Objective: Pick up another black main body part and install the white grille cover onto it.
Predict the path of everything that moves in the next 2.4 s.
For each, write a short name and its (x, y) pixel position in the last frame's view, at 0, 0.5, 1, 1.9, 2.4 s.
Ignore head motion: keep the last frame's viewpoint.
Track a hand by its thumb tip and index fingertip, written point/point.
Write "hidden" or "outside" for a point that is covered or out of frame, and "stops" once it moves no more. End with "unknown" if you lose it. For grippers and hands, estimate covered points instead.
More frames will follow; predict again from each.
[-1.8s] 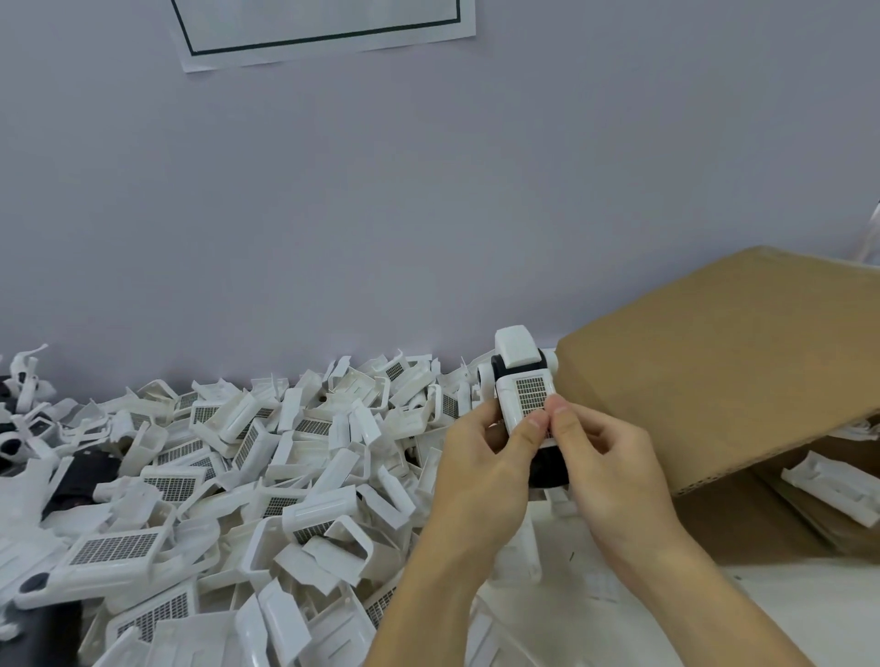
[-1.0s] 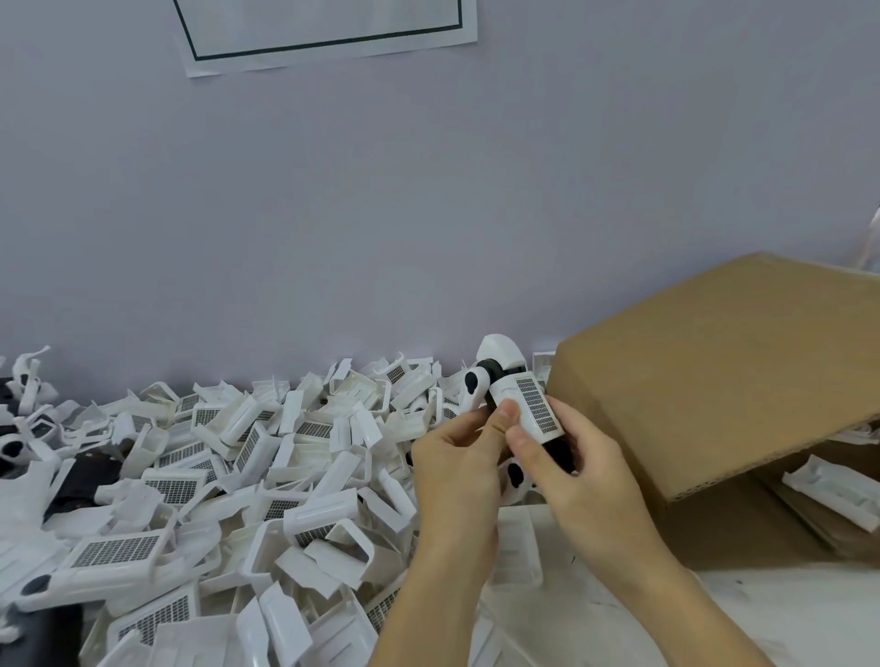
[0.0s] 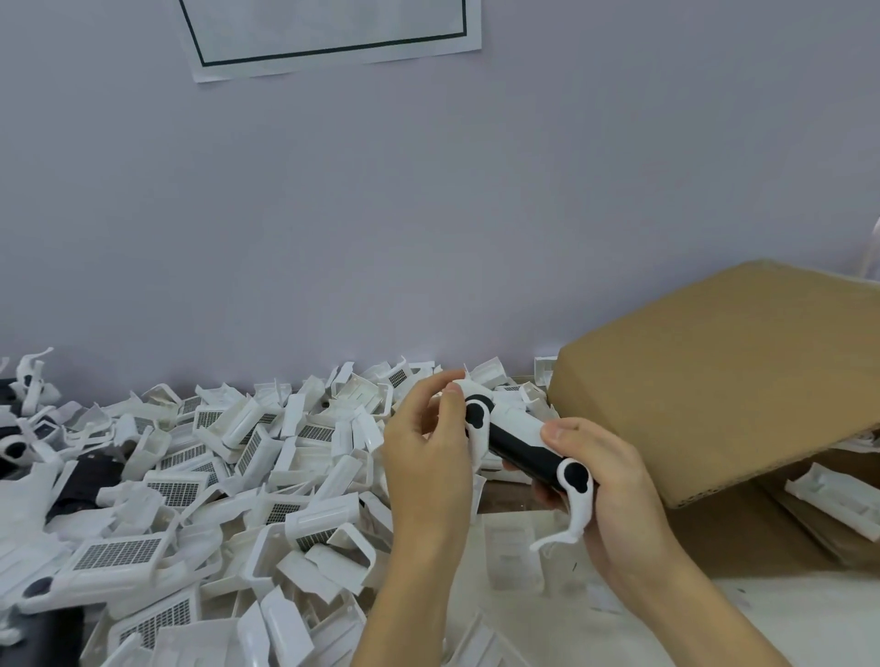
black and white robot dog toy with grille: (520, 440) (510, 430) (478, 437) (495, 423) (460, 408)
left hand: (446, 383)/(470, 368) (474, 379)/(464, 372) (464, 374)/(454, 378) (440, 371)/(458, 389) (390, 373)/(410, 395)
right hand: (546, 442)/(529, 445) (505, 452)/(521, 420) (482, 493)/(481, 425) (552, 404)/(525, 409) (471, 468)/(501, 384)

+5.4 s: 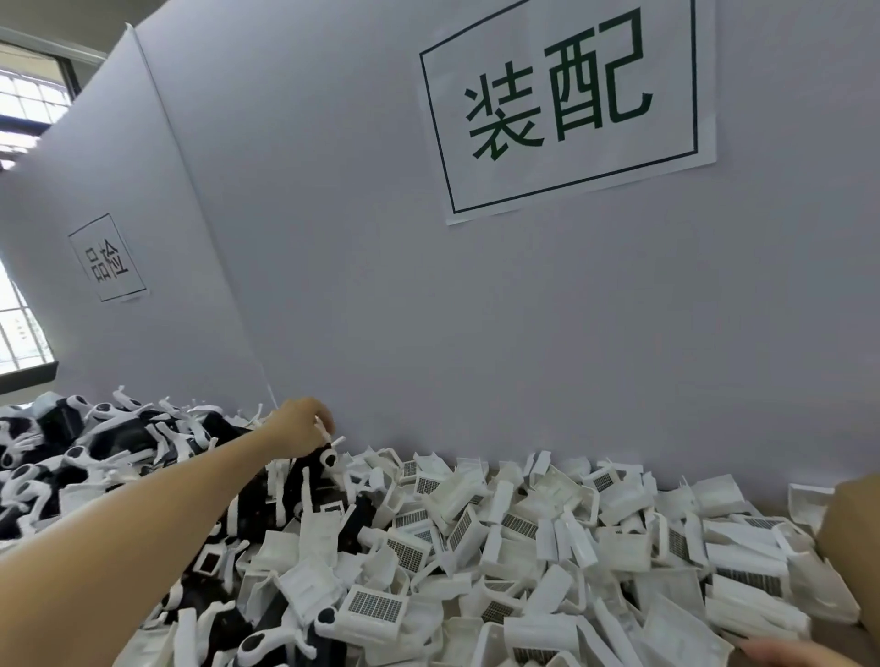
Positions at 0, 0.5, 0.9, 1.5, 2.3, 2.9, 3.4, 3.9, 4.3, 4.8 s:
black robot dog body with white legs: hidden hidden hidden (711, 582) (726, 541) (783, 575) (826, 598) (838, 606) (719, 530) (694, 525)

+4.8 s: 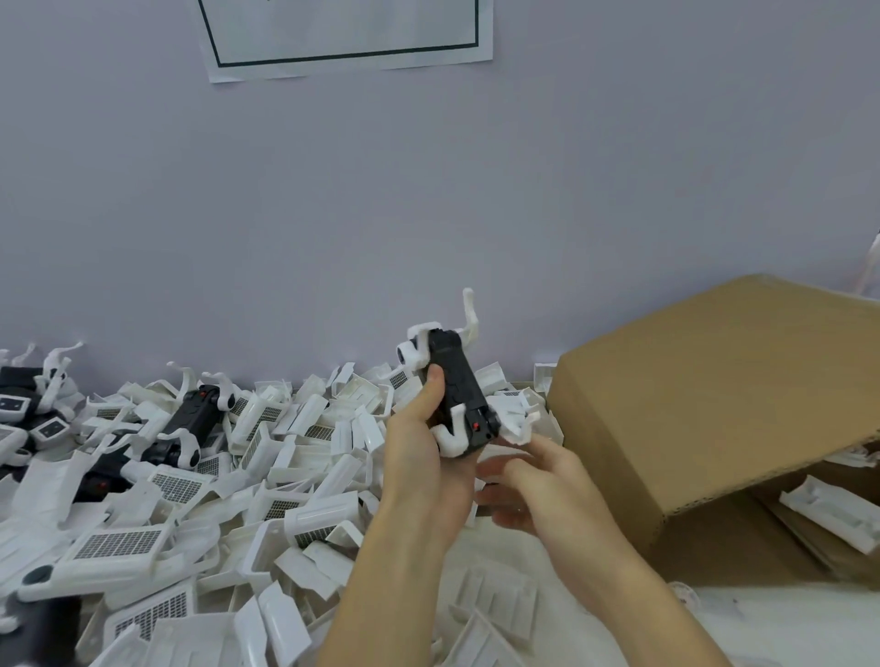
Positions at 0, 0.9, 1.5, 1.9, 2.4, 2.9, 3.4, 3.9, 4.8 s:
black robot dog body with white legs: (458, 388) (486, 400) (488, 398) (493, 401) (483, 398) (412, 411) (429, 396) (472, 390) (513, 399)
white grille cover: hidden hidden hidden hidden hidden hidden (519, 456) (519, 464) (555, 401)
left hand: (449, 367)/(475, 369) (472, 379)/(500, 369) (477, 377)/(505, 375) (481, 380)/(508, 376) (472, 378)/(502, 376) (404, 376)/(407, 374) (441, 374)/(453, 385) (503, 402)/(469, 365) (503, 383)/(524, 363)
right hand: (492, 471)/(474, 454) (494, 449)/(477, 418) (490, 435)/(481, 408) (492, 449)/(480, 413) (485, 443)/(471, 412) (529, 482)/(521, 441) (544, 467)/(519, 430) (523, 466)/(486, 393) (540, 389)/(550, 386)

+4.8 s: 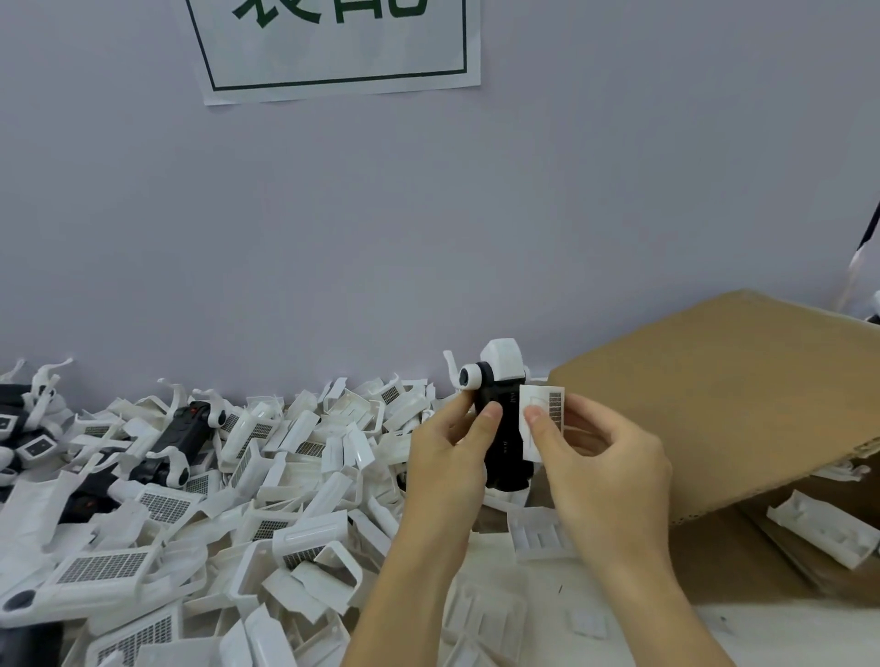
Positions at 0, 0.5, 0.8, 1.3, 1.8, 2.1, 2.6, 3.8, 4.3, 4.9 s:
black robot dog body with white legs: (502, 417) (521, 418) (492, 416) (534, 436) (537, 434) (528, 428) (514, 416) (527, 396) (512, 415) (487, 429)
white grille cover: (542, 419) (532, 423) (495, 416) (532, 450) (537, 444) (529, 433) (515, 414) (527, 382) (518, 399) (502, 405)
left hand: (492, 401)/(513, 381) (529, 399)/(545, 378) (484, 392)/(513, 392) (531, 386)/(550, 404) (520, 388)/(555, 407) (519, 405)/(542, 408) (511, 399)/(531, 400) (432, 372)/(454, 405) (441, 375)/(464, 352) (444, 364)/(468, 340)
right hand: (527, 407)/(537, 405) (513, 408)/(535, 403) (498, 434)/(507, 404) (536, 403)/(497, 412) (543, 400)/(504, 406) (537, 407)/(507, 409) (529, 409)/(504, 400) (532, 399)/(529, 392) (558, 405)/(517, 419) (510, 442)/(465, 461)

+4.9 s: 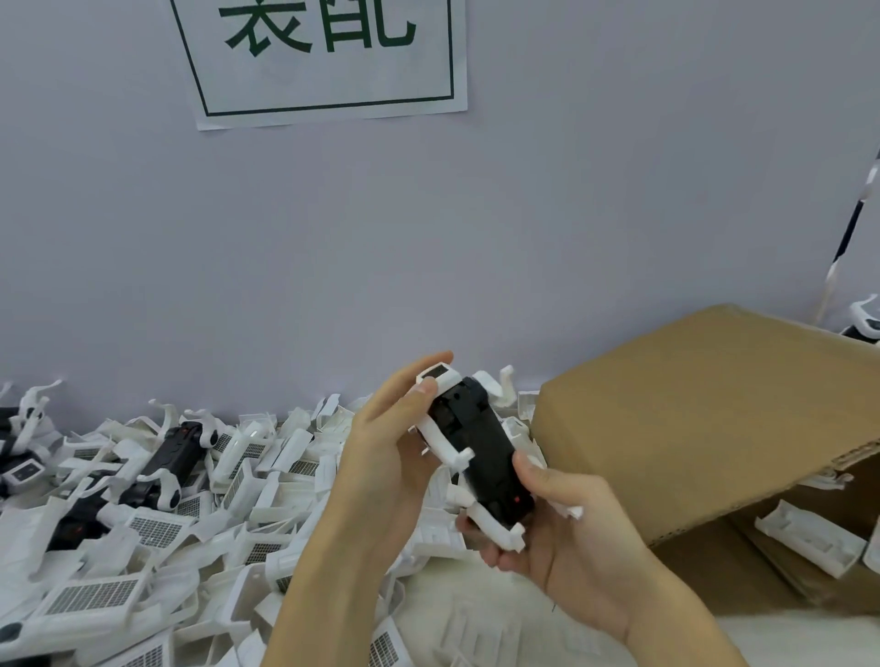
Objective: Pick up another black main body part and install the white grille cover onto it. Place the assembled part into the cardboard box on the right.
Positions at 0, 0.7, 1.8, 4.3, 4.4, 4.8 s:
black robot dog body with white legs: (478, 447) (479, 441) (821, 296) hidden hidden hidden
white grille cover: (493, 423) (477, 430) hidden hidden hidden hidden
black robot dog body with white legs: (172, 459) (172, 459) hidden hidden (499, 468) (492, 444)
left hand: (435, 385)/(458, 359) (430, 400)/(436, 386) (380, 414)/(404, 400) unknown
right hand: (501, 460)/(457, 479) (479, 479)/(493, 427) (837, 278)/(792, 268) unknown

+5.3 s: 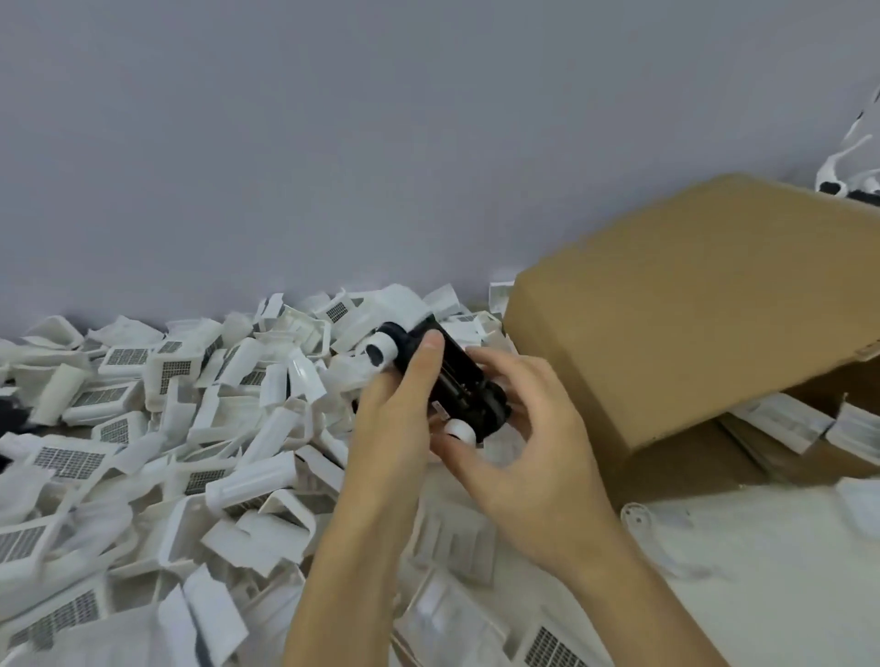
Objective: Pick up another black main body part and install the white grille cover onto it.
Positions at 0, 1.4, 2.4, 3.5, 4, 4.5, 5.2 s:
black robot dog body with white legs: (445, 374) (486, 366) (514, 378) (426, 356) (432, 371) stops
left hand: (443, 336)/(473, 352) (512, 382)/(527, 358) (508, 387)/(527, 355) (401, 337)/(460, 331) (409, 337)/(462, 342) stops
right hand: (430, 437)/(459, 351) (494, 413)/(479, 343) (494, 373)/(551, 302) (462, 404)/(444, 370) (454, 422)/(439, 368) (455, 434)/(439, 369) (445, 412)/(430, 363)

